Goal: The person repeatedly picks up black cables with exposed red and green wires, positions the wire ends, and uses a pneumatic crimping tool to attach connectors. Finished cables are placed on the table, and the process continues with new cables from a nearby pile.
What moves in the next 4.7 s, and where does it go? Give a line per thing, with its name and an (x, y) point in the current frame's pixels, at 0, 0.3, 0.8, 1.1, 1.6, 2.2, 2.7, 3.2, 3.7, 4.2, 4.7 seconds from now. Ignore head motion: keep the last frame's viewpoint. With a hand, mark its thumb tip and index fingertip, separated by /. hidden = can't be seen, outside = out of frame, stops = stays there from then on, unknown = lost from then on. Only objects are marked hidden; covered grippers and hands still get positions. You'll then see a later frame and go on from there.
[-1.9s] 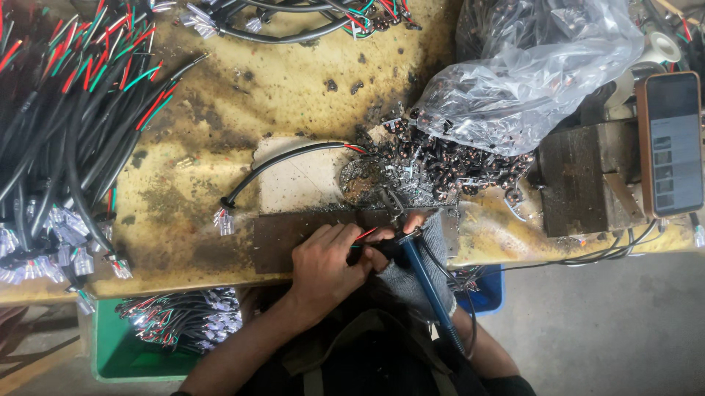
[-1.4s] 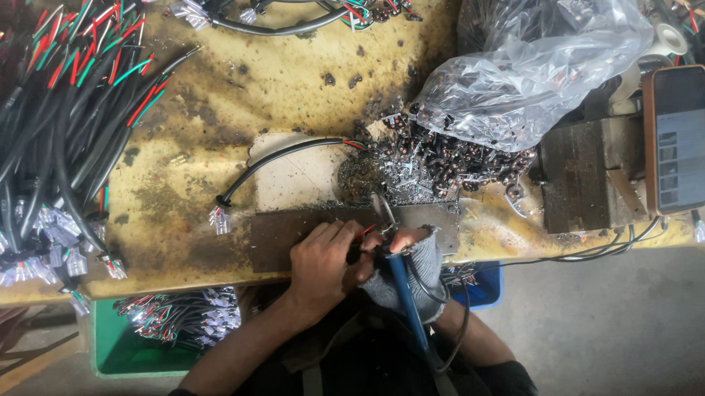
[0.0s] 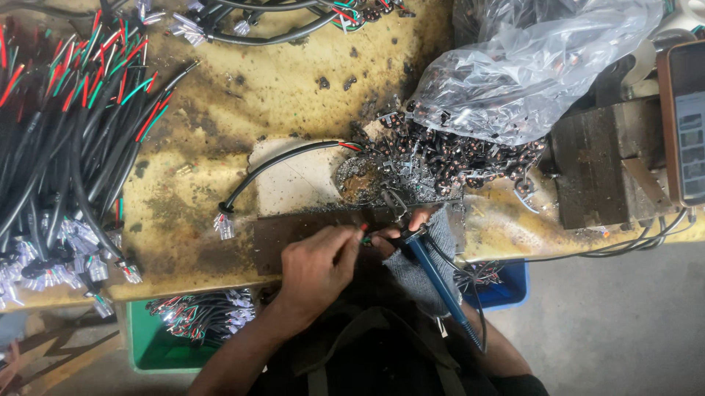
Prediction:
blue-handled soldering iron: (432, 273) (431, 278) (408, 284) (405, 289) (404, 286) (409, 288) (418, 315) (429, 317) (430, 314) (432, 313) (438, 305)
black cable with clear connectors: (344, 249) (330, 221) (335, 254) (352, 248) (334, 259) (338, 250) (345, 257) stops
left hand: (357, 234)/(356, 232) (346, 205)/(337, 208) (352, 233)/(344, 241) (361, 245)/(355, 242) (367, 261)/(361, 260) (354, 244)/(349, 243) (360, 247)/(349, 247) stops
right hand: (375, 241)/(408, 226) (378, 246)/(409, 233) (368, 262)/(391, 243) (370, 251)/(382, 241) (370, 258)/(383, 242) (379, 247)/(384, 245) (392, 273)/(399, 273) (400, 272)/(400, 282) (401, 279)/(409, 272) (408, 279)/(411, 282) (405, 266)/(408, 262)

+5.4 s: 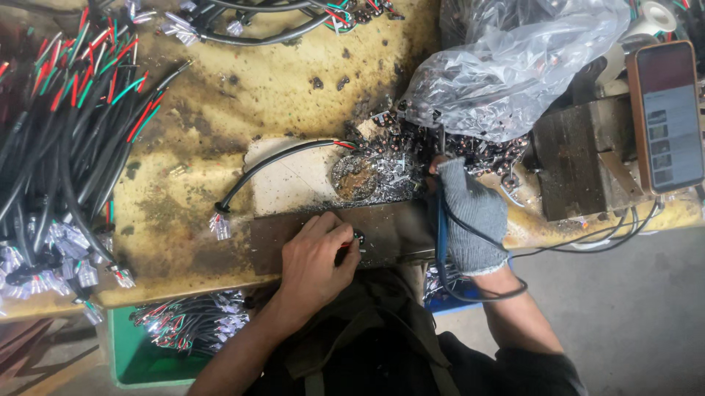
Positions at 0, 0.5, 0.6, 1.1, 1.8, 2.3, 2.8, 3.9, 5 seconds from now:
blue-handled soldering iron: (442, 215) (445, 278) (449, 281) (433, 273) (425, 268) (423, 262) (414, 260) (430, 250) (422, 257)
black cable with clear connectors: (342, 254) (344, 252) (342, 252) (353, 252) (359, 249) (271, 174) (294, 48) stops
black cable with clear connectors: hidden hidden hidden hidden hidden hidden hidden (368, 244) (345, 249)
left hand: (355, 244)/(347, 242) (356, 245)/(344, 245) (356, 245)/(346, 245) (364, 241)/(355, 241) (368, 244)/(362, 240) (324, 190)/(325, 168) (68, 199)/(60, 204) (379, 252)/(362, 266) (353, 242)/(351, 234)
right hand: (435, 185)/(443, 166) (443, 237)/(441, 227) (447, 243)/(441, 231) (432, 231)/(424, 215) (381, 237)/(408, 221) (378, 233)/(405, 221) (375, 231)/(404, 218) (382, 234)/(407, 219) (371, 230)/(402, 216)

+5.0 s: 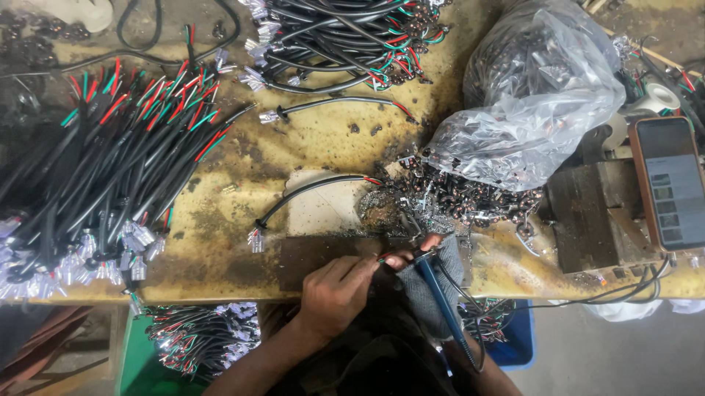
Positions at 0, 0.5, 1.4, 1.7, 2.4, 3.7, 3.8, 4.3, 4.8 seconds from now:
blue-handled soldering iron: (435, 291) (447, 294) (443, 297) (448, 294) (437, 306) (444, 303) (443, 301) (430, 306) (448, 320)
black cable with clear connectors: (363, 273) (358, 278) (354, 278) (359, 287) (355, 275) (349, 284) (351, 286) (349, 242) (363, 279)
left hand: (371, 267)/(371, 260) (380, 271)/(373, 259) (378, 273)/(375, 283) (385, 286)/(382, 295) (368, 259)/(364, 258) (376, 274)/(371, 269) (376, 276)/(371, 270) (365, 229)/(356, 228) (384, 270)/(378, 268)
right hand: (389, 261)/(419, 250) (391, 266)/(424, 249) (393, 266)/(428, 252) (395, 267)/(426, 250) (383, 277)/(412, 262) (394, 270)/(429, 258) (391, 272)/(420, 260) (391, 273)/(408, 259) (409, 283)/(430, 275)

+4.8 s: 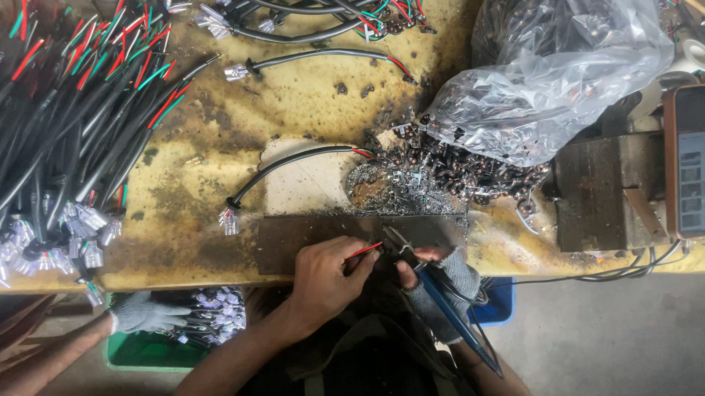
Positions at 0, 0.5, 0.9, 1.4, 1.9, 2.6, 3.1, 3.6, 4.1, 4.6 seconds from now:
blue-handled soldering iron: (441, 301) (434, 323) (445, 323) (458, 317) (449, 322) (428, 294) (438, 285) (436, 284) (436, 289) (409, 288)
black cable with clear connectors: (351, 263) (360, 259) (360, 260) (361, 259) (361, 260) (359, 262) (357, 265) (336, 225) (347, 241) (353, 265)
left hand: (374, 254)/(369, 251) (375, 254)/(366, 249) (376, 255)/(366, 249) (375, 255)/(365, 248) (374, 256)/(365, 248) (374, 260)/(366, 247) (373, 257)/(370, 250) (353, 214)/(344, 215) (369, 236)/(357, 237) (369, 255)/(367, 254)
right hand: (401, 263)/(423, 254) (413, 277)/(413, 276) (410, 275)/(411, 271) (417, 271)/(414, 279) (412, 276)/(412, 278) (383, 269)/(410, 250) (384, 248)/(414, 243) (382, 253)/(413, 236) (379, 264)/(402, 255) (396, 238)/(392, 243)

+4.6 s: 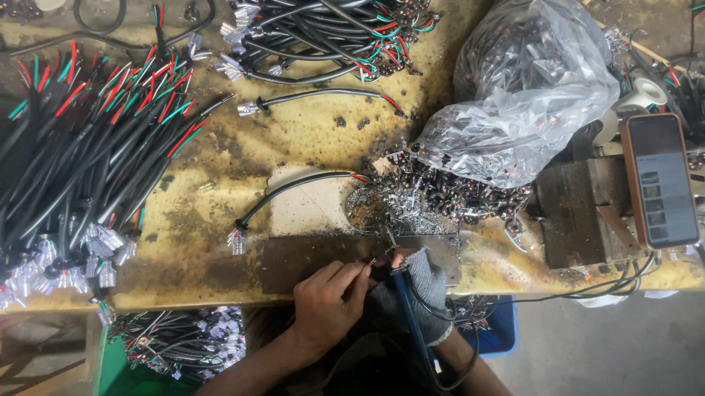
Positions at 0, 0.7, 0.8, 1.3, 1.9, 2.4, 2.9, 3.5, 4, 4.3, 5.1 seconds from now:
blue-handled soldering iron: (408, 308) (414, 305) (414, 303) (421, 304) (419, 341) (423, 345) (441, 335) (436, 331) (463, 266) (430, 305) (447, 285)
right hand: (394, 258)/(390, 264) (373, 284)/(385, 267) (375, 283)/(383, 267) (381, 281)/(403, 253) (395, 298)/(395, 297) (404, 304)/(403, 313) (409, 297)/(409, 299) (400, 296)/(411, 282) (456, 222)/(468, 221) (426, 268)/(430, 263) (438, 260)/(427, 240)

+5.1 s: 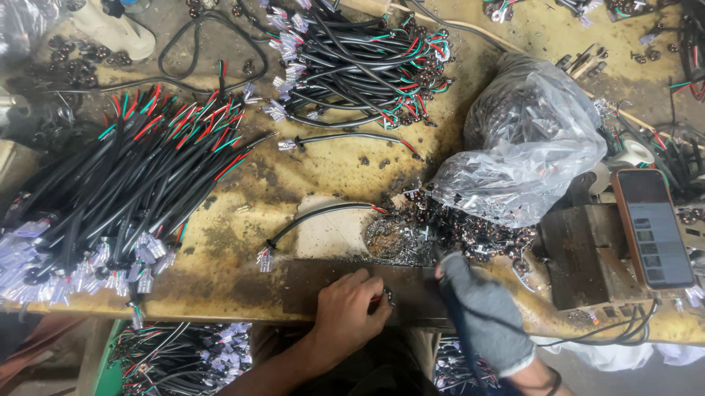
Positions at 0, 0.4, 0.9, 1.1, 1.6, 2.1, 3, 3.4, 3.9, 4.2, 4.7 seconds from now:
blue-handled soldering iron: (457, 319) (435, 326) (425, 331) (434, 324) (423, 331) (424, 328) (429, 325) (431, 330) (434, 332) (460, 331) (455, 329)
black cable with clear connectors: (374, 304) (376, 308) (364, 310) (339, 291) (357, 158) (364, 129) stops
black cable with bare colored wire ends: hidden hidden hidden hidden hidden hidden (176, 173) (148, 178) (353, 218) (349, 240) (345, 264)
left hand: (387, 302)/(375, 300) (388, 304)/(378, 301) (384, 304)/(369, 292) (360, 289)/(357, 278) (284, 238)/(289, 210) (250, 202)/(238, 164) (194, 185)/(176, 187) (166, 192)/(175, 212) (340, 275)/(380, 282) (376, 284)/(388, 283) (397, 299)/(393, 286)
right hand: (449, 294)/(438, 274) (395, 300)/(421, 288) (394, 296)/(417, 288) (393, 294)/(416, 284) (391, 292)/(408, 285) (389, 290)/(413, 284) (393, 291)/(416, 289) (393, 290)/(414, 289) (394, 286)/(411, 278) (390, 277)/(405, 269) (384, 272)/(400, 262)

